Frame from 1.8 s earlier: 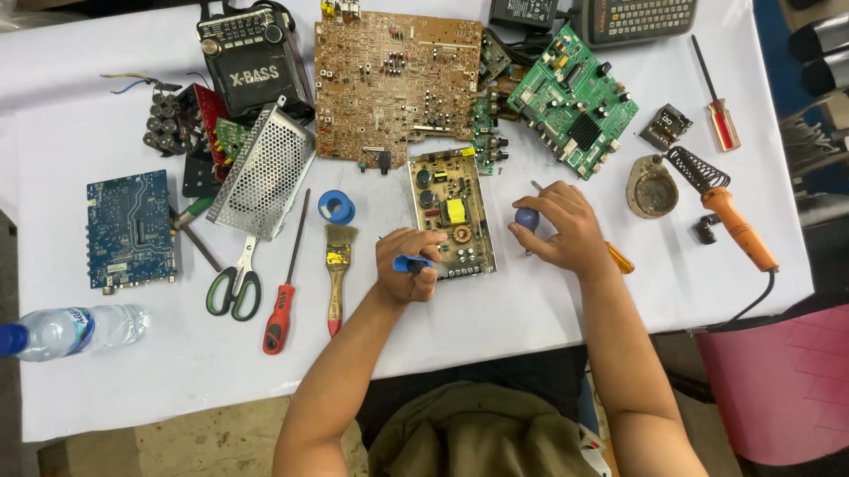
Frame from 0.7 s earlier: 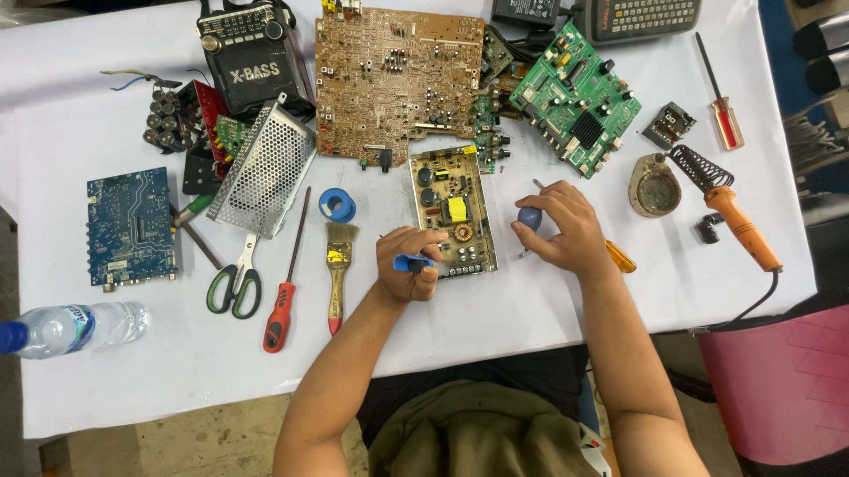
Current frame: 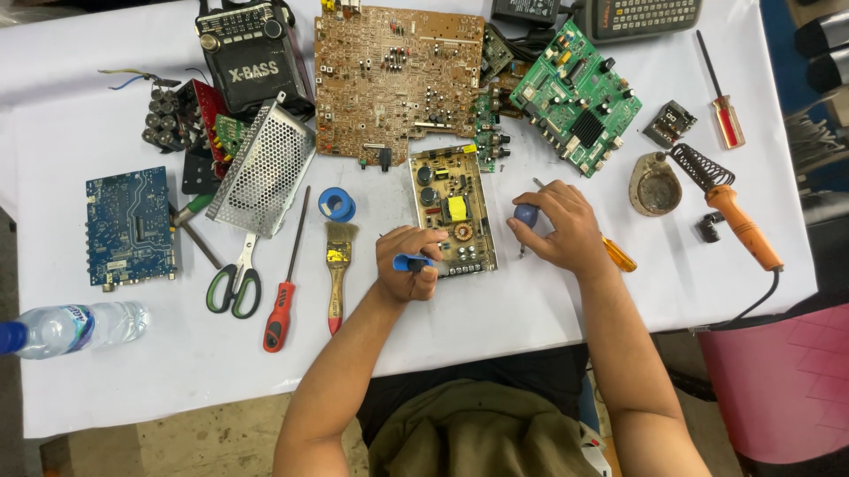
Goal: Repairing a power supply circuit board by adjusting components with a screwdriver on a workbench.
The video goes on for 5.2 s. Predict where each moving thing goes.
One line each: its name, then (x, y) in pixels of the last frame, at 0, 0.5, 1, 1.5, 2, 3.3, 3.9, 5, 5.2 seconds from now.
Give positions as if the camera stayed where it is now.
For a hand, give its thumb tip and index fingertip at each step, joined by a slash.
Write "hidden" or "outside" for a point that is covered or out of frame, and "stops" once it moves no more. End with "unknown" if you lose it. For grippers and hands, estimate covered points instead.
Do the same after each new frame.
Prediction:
blue desoldering pump: (413, 264) (413, 264) (413, 264) (412, 261) (422, 258) (409, 247) stops
screwdriver with round blue handle: (525, 217) (527, 218) (525, 220) (541, 226) (541, 227) (469, 246) (459, 261) (454, 269) (456, 269)
left hand: (432, 271)/(448, 232) (433, 272)/(448, 233) (433, 271)/(448, 232) (434, 270)/(449, 236) (444, 264)/(456, 236) (434, 253)/(443, 227) stops
right hand: (508, 217)/(516, 204) (511, 219)/(520, 205) (507, 221)/(515, 209) (527, 218)/(532, 205) (533, 225)/(538, 208) (453, 256)/(456, 232) (442, 274)/(444, 250) (440, 283)/(440, 260) (441, 284)/(443, 261)

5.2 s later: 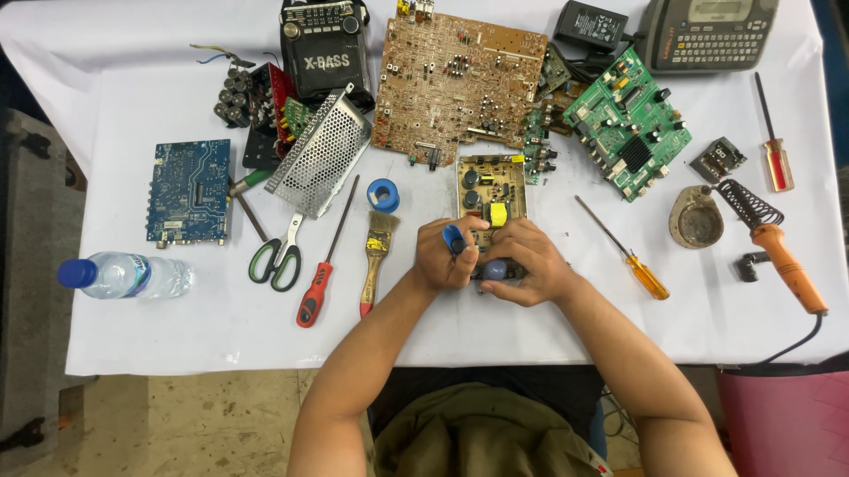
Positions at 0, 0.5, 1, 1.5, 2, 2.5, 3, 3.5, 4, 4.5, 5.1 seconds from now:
screwdriver with round blue handle: (496, 269) (499, 268) (513, 252) (508, 253) (506, 254) (505, 255) (502, 255) (501, 258) (495, 269) stops
right hand: (479, 282)/(484, 260) (484, 279)/(488, 259) (496, 259)/(506, 238) (491, 260)/(500, 238) (489, 262)/(500, 242) (488, 264)/(496, 241) (486, 263)/(496, 241) (484, 265)/(492, 243) (479, 279)/(485, 258) (476, 280)/(483, 250) (471, 281)/(486, 255)

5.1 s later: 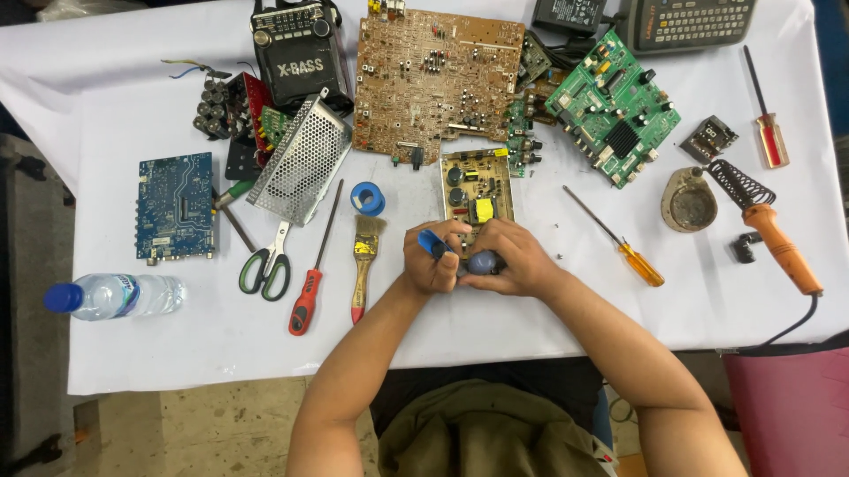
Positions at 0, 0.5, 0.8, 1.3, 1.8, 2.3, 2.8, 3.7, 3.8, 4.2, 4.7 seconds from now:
right hand: (458, 281)/(471, 253) (463, 262)/(478, 240) (465, 295)/(471, 261) (469, 291)/(469, 253) (471, 287)/(474, 250) (462, 299)/(464, 267) (475, 283)/(462, 264) (467, 285)/(461, 259) (483, 281)/(460, 257) (484, 282)/(461, 260) (474, 266)/(480, 236)

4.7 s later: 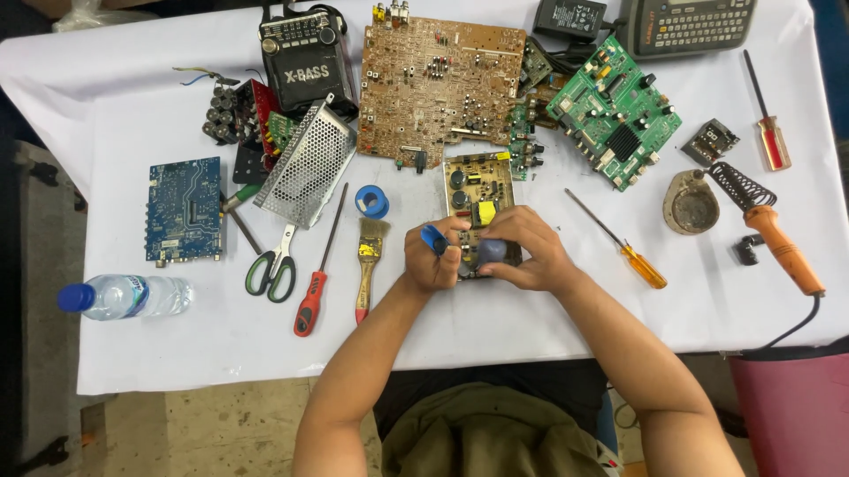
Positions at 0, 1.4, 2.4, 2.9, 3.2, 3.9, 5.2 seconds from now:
screwdriver with round blue handle: (491, 252) (563, 223) (568, 217) (565, 217) stops
right hand: (475, 267)/(482, 237) (548, 233)/(555, 214) (550, 222)/(561, 205) (547, 222)/(557, 205) (547, 224)/(556, 206) (544, 224)/(554, 206) (539, 211)/(561, 200)

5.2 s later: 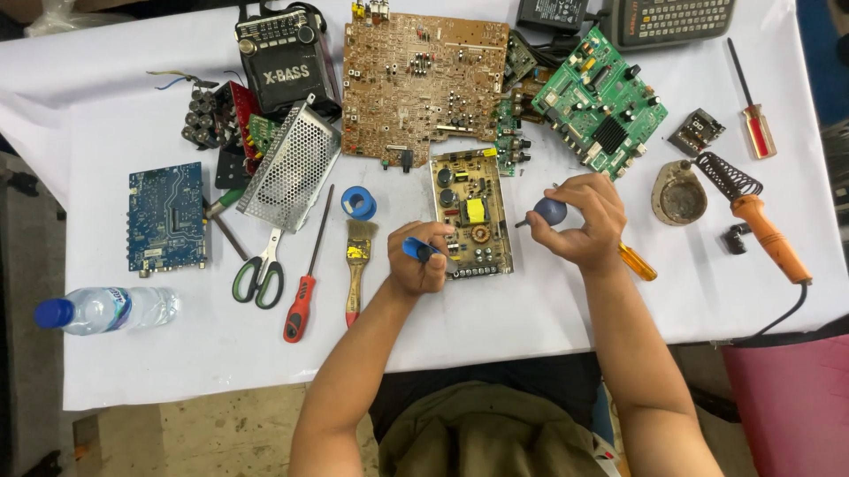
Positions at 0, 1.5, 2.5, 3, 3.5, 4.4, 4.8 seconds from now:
screwdriver with round blue handle: (548, 212) (542, 193) (543, 191) (547, 190) (556, 195) (483, 260) (478, 265)
right hand: (526, 207)/(548, 196) (522, 190)/(540, 180) (524, 190)/(542, 177) (528, 189)/(545, 177) (537, 188)/(557, 179) (468, 267)/(481, 244) (461, 273)/(471, 251)

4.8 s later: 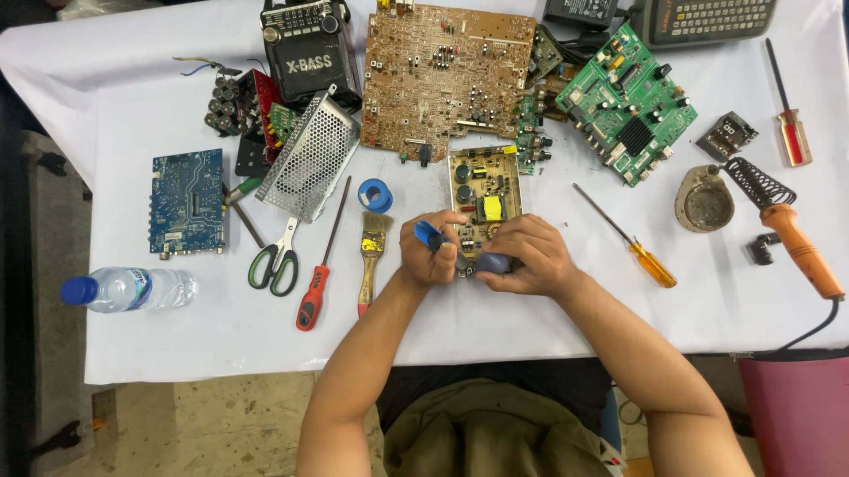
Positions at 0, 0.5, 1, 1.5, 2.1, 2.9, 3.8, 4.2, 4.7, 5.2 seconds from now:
blue desoldering pump: (430, 236) (433, 234) (433, 241) (434, 240) (458, 249) (427, 241) stops
left hand: (453, 246)/(467, 222) (468, 240)/(468, 219) (468, 243)/(468, 228) (468, 243)/(470, 227) (487, 250)/(485, 242) (459, 240)/(458, 231) (461, 244)/(462, 231) (464, 245)/(466, 234) (455, 240)/(460, 228) (463, 243)/(466, 229)

